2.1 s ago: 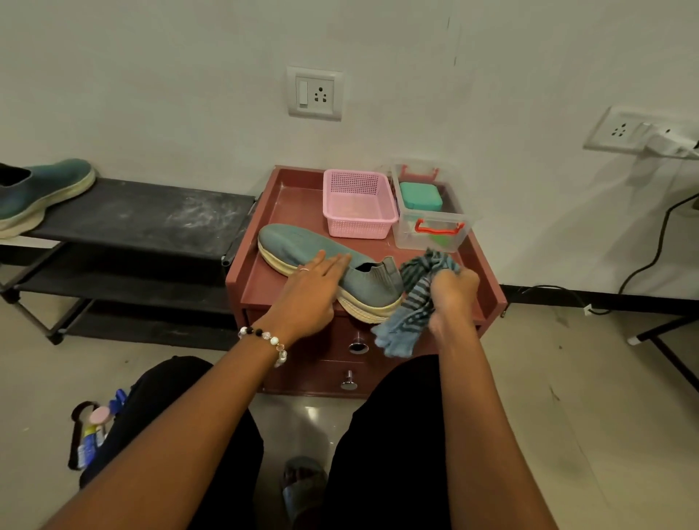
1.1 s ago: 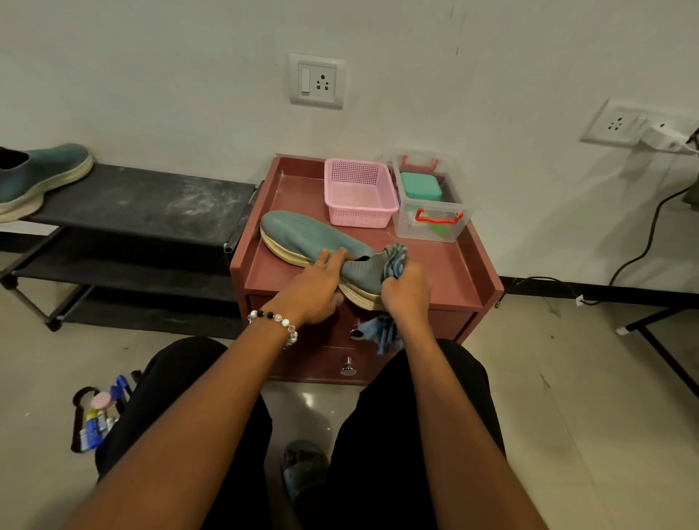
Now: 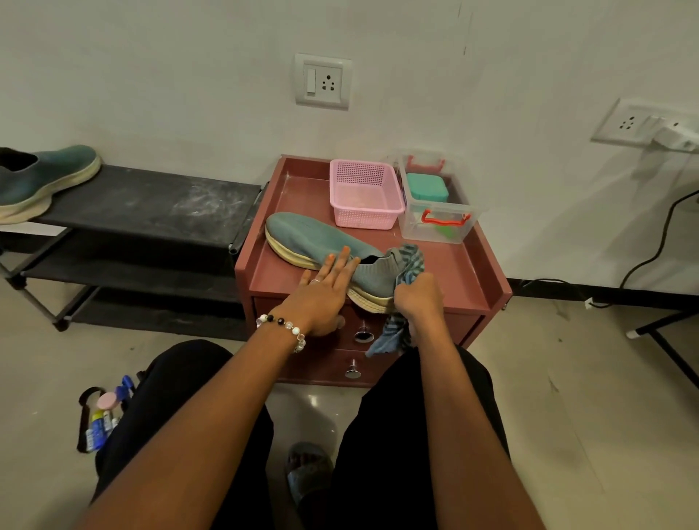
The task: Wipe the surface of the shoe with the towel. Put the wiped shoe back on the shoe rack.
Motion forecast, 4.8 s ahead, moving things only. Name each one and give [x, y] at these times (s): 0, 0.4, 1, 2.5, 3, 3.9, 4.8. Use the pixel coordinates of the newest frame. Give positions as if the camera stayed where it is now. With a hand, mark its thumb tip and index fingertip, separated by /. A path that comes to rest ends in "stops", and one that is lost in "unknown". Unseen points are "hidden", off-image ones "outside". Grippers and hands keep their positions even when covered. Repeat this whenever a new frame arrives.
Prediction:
blue-grey slip-on shoe: [331, 251] [325, 260] [323, 261] [326, 273] [221, 189] [184, 199] [189, 199]
blue-grey slip-on shoe: [38, 181] [38, 181] [38, 181] [38, 181] [38, 181] [38, 181] [14, 169]
blue checked towel: [400, 290] [392, 304] [384, 288] [430, 287] stops
left hand: [339, 319]/[353, 255] [331, 292]/[335, 248] [312, 294]/[321, 256] [299, 255]/[303, 262] [155, 153]/[168, 163] [91, 190]/[104, 190] [5, 179]/outside
right hand: [406, 286]/[400, 286] [417, 289]/[409, 280] [395, 272]/[384, 269] [358, 253]/[359, 266] [244, 174]/[240, 186] [136, 151]/[132, 158] [52, 203]/[55, 183]

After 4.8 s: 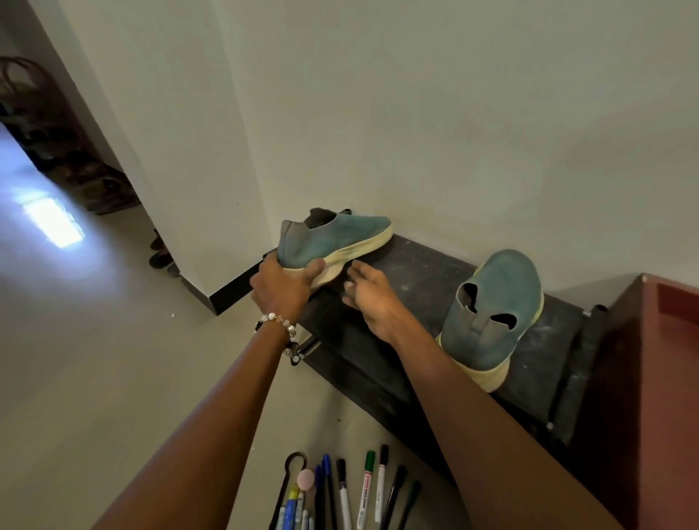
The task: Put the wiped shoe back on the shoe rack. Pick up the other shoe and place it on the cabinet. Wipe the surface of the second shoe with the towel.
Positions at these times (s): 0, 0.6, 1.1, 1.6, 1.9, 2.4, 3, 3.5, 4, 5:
blue-grey slip-on shoe: [331, 243] outside outside outside outside outside outside outside outside outside
left hand: [325, 258]/[292, 261] outside/[609, 409] outside outside outside outside outside outside outside outside
right hand: [350, 287]/[356, 261] outside outside unknown

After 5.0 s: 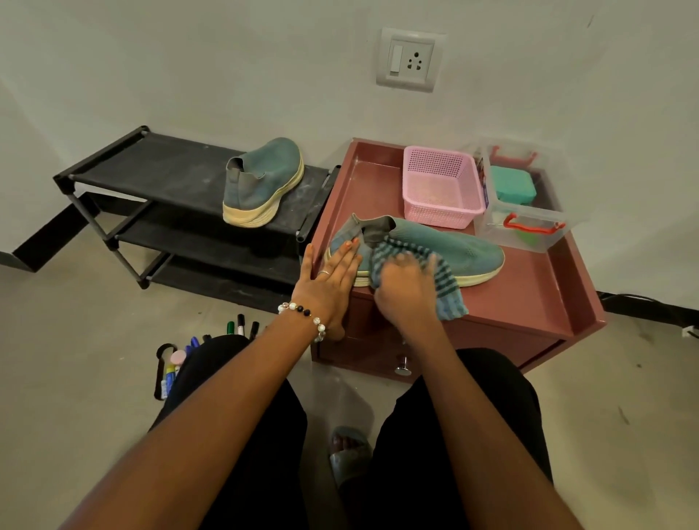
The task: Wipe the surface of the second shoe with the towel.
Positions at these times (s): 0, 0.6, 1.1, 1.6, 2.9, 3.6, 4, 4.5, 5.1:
blue-grey slip-on shoe: [413, 251] [416, 248] [395, 248] [408, 251] [418, 250] [417, 249] [417, 251] [423, 250] [415, 253]
blue checked towel: [421, 273] [405, 272] [434, 271] [421, 243] [375, 263] [372, 256] [390, 288] [380, 256] [427, 212]
left hand: [337, 329]/[354, 250] [339, 325]/[354, 252] [357, 312]/[362, 248] [325, 284]/[342, 227] [322, 304]/[334, 232] [314, 294]/[336, 243] [317, 288]/[335, 227] [308, 286]/[339, 238] [311, 285]/[338, 230]
right hand: [387, 281]/[385, 265] [374, 284]/[364, 264] [456, 251]/[440, 239] [404, 236]/[424, 230] [369, 283]/[349, 246] [359, 283]/[349, 235] [394, 296]/[381, 288] [371, 286]/[352, 243] [411, 249]/[420, 215]

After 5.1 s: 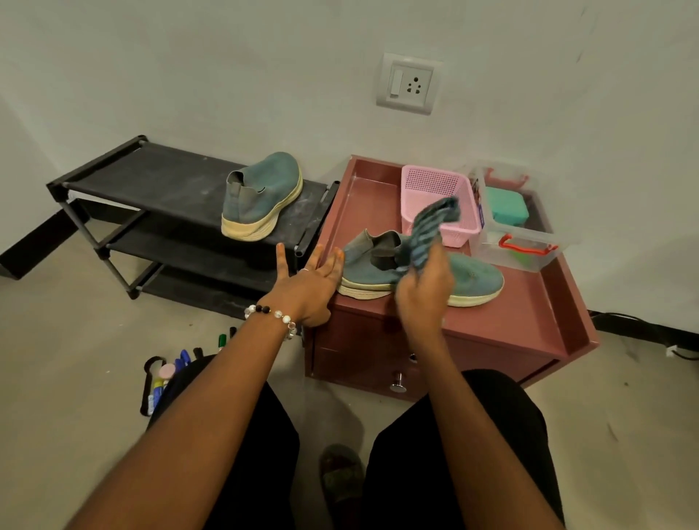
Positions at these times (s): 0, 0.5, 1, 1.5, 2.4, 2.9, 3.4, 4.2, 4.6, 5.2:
blue-grey slip-on shoe: [415, 271] [422, 268] [418, 266] [420, 269] [427, 275] [419, 275] [425, 275] [426, 276] [401, 273] [426, 275]
blue checked towel: [428, 232] [387, 277] [442, 229] [421, 274] [393, 269] [432, 243] [391, 274] [390, 272] [448, 256] [391, 284]
left hand: [311, 302]/[340, 247] [315, 301]/[340, 250] [350, 257]/[373, 222] [343, 251]/[364, 224] [335, 289]/[356, 243] [350, 308]/[360, 231] [356, 281]/[363, 235] [364, 290]/[362, 230] [362, 299]/[359, 230] [356, 278]/[363, 235]
right hand: [412, 268]/[421, 235] [399, 301]/[367, 279] [458, 262]/[452, 223] [415, 293]/[392, 257] [380, 299]/[361, 257] [419, 257]/[424, 233] [393, 295]/[365, 274] [374, 296]/[357, 269] [460, 250]/[466, 233] [367, 302]/[355, 269]

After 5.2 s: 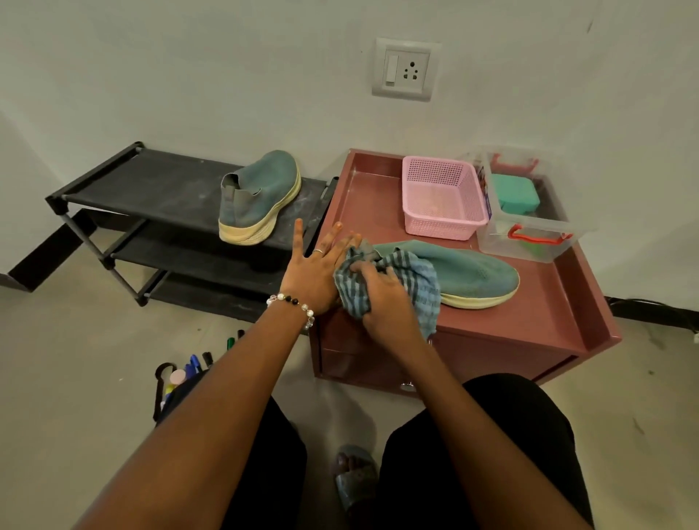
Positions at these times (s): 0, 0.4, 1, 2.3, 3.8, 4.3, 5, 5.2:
blue checked towel: [393, 284] [409, 292] [409, 283] [404, 281] [453, 280] [482, 327] [446, 310] [416, 310]
left hand: [357, 279]/[362, 234] [360, 276]/[359, 228] [359, 277]/[359, 230] [369, 295]/[357, 230] [361, 308]/[372, 269] [366, 319]/[372, 267] [366, 317]/[368, 269] [363, 333]/[370, 273]
right hand: [369, 304]/[356, 271] [367, 296]/[373, 280] [376, 286]/[375, 282] [403, 289]/[389, 289] [438, 298]/[452, 261] [430, 306]/[455, 277] [405, 303]/[408, 285] [412, 308]/[391, 274]

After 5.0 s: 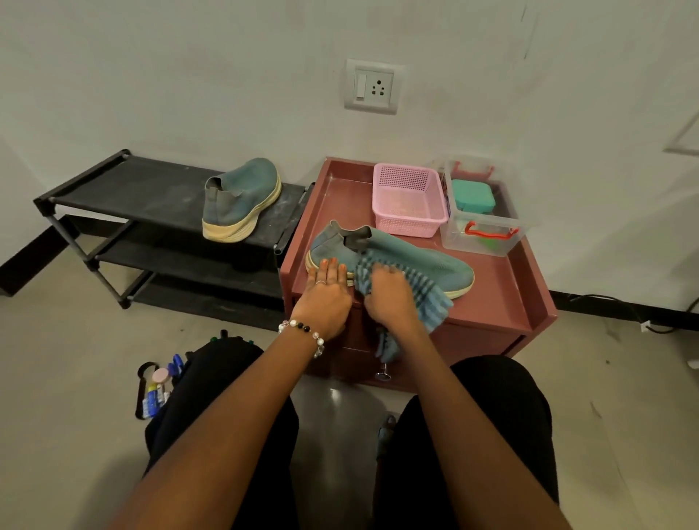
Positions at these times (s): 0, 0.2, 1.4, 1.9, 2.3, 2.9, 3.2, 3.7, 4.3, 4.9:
blue-grey slip-on shoe: [390, 260] [392, 264] [389, 260] [390, 259] [389, 257] [391, 259] [390, 261] [352, 264] [352, 264] [388, 259]
blue checked towel: [408, 295] [381, 295] [399, 292] [398, 288] [418, 292] [405, 293] [377, 260] [396, 258] [355, 274] [443, 294]
left hand: [338, 303]/[339, 260] [334, 317]/[341, 264] [341, 329]/[337, 267] [345, 344]/[338, 268] [342, 345]/[337, 265] [339, 336]/[341, 269] [349, 330]/[341, 263] [374, 238]/[372, 239] [366, 227]/[366, 217] [357, 248]/[354, 215]
right hand: [372, 290]/[375, 274] [377, 293]/[359, 264] [390, 292]/[371, 265] [379, 292]/[361, 265] [380, 286]/[381, 279] [362, 281]/[365, 285] [382, 257]/[372, 241] [399, 227]/[388, 224] [378, 257]/[396, 220] [448, 261]/[454, 255]

